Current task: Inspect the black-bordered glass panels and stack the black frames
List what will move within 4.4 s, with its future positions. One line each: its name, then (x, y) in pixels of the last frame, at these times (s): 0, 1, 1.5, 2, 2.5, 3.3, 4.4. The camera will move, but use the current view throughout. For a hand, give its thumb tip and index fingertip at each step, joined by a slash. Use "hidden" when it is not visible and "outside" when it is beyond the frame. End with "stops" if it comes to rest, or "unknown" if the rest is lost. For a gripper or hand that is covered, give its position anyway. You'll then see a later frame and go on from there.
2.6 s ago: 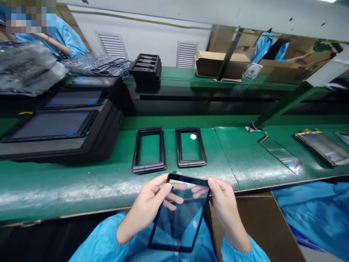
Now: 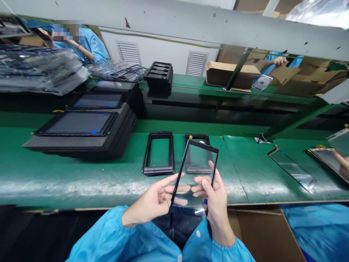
black-bordered glass panel: (194, 178) (196, 180) (203, 187) (204, 189) (198, 190) (192, 212) (197, 193)
left hand: (178, 203)/(182, 174) (167, 178)/(172, 175) (173, 181)/(177, 177) (172, 177)/(175, 176) (185, 178)/(189, 179) (185, 186)/(189, 184) (175, 175)/(171, 167)
right hand: (202, 176)/(209, 163) (201, 185)/(201, 175) (204, 196)/(205, 187) (206, 197)/(207, 189) (197, 198)/(194, 190) (219, 188)/(215, 178) (240, 181)/(228, 172)

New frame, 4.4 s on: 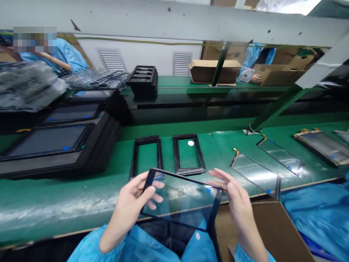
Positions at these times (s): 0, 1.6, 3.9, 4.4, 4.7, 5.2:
dark foam sheet: hidden hidden hidden outside outside (32, 139)
left hand: (156, 184)/(155, 174) (83, 92)/(79, 86) unknown

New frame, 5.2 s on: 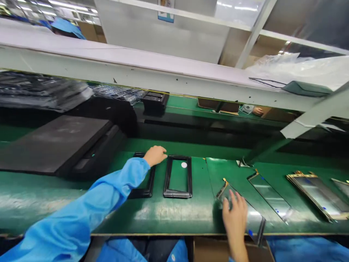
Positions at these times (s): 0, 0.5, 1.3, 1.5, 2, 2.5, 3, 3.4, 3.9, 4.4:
black-bordered glass panel: (242, 213) (238, 233) (178, 225) (178, 225) (172, 218) (174, 221) (176, 220) stops
black plastic frame: (143, 175) (173, 175) (162, 196) (165, 197) (170, 217) (176, 220) (179, 220) (179, 221) stops
left hand: (165, 150)/(163, 146) (172, 156)/(171, 154) (151, 185)/(157, 174) (149, 187)/(155, 175) (154, 192)/(159, 178) (158, 193)/(162, 178) (161, 193)/(164, 178) stops
right hand: (222, 201)/(222, 193) (248, 249)/(233, 227) (188, 211)/(193, 194) (187, 211)/(193, 193) (187, 213)/(196, 195) (186, 216)/(197, 199) stops

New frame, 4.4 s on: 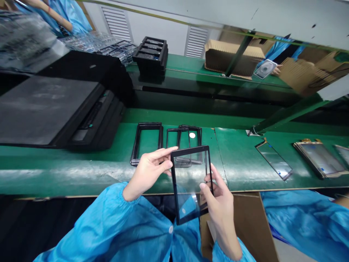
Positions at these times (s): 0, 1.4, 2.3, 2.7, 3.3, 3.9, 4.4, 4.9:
black-bordered glass panel: (193, 184) (191, 184) (183, 195) (182, 192) (176, 183) (176, 185) (175, 190) (174, 194)
black plastic frame: (193, 184) (191, 184) (183, 195) (182, 192) (176, 183) (176, 185) (175, 190) (174, 194)
left hand: (176, 161)/(177, 148) (174, 161)/(175, 148) (170, 172)/(172, 160) (179, 186)/(191, 161) (163, 162)/(160, 157) (170, 169)/(177, 157) (182, 172)/(191, 164) (174, 166)/(177, 164)
right hand: (202, 182)/(210, 166) (200, 182)/(211, 166) (210, 168)/(205, 165) (190, 173)/(191, 155) (215, 165)/(206, 176) (201, 174)/(199, 170) (199, 172)/(192, 163) (205, 165)/(191, 177)

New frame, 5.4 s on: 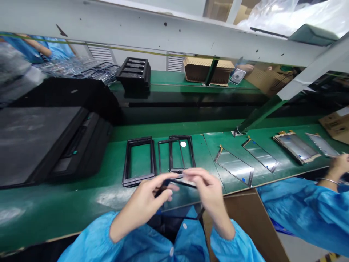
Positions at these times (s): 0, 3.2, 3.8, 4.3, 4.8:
black-bordered glass panel: (177, 200) (29, 146) stops
black plastic frame: (177, 200) (16, 143) stops
black-bordered glass panel: (234, 167) (234, 167) (233, 164) (234, 181) (223, 202)
black plastic frame: hidden hidden (178, 155) (181, 151) (206, 181)
right hand: (193, 177)/(187, 177) (254, 174)/(251, 165) (232, 173)/(233, 167) (236, 195)/(233, 185) (236, 195)/(235, 177)

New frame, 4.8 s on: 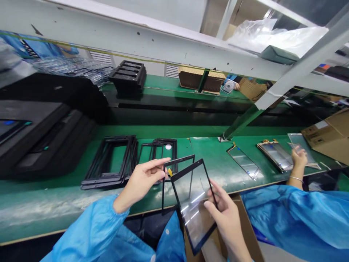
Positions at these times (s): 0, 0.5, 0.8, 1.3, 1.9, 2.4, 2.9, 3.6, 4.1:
black-bordered glass panel: (196, 206) (189, 206) (189, 207) (185, 201) (182, 198) (180, 196) (172, 212) (168, 197) (169, 198)
black plastic frame: (178, 183) (174, 190) (171, 183) (176, 195) (179, 196) (179, 196) (172, 211) (167, 197) (169, 197)
left hand: (167, 172)/(170, 159) (160, 175)/(162, 162) (159, 175)/(160, 162) (163, 179)/(164, 165) (163, 176)/(163, 162) (163, 175)/(163, 163) (159, 189)/(161, 177) (159, 180)/(161, 173) (158, 179)/(152, 174)
right hand: (207, 199)/(210, 181) (198, 199)/(202, 181) (197, 200)/(201, 181) (194, 198)/(201, 180) (191, 197)/(200, 180) (193, 195)/(200, 179) (195, 179)/(192, 177) (197, 180)/(191, 185) (205, 180)/(197, 189)

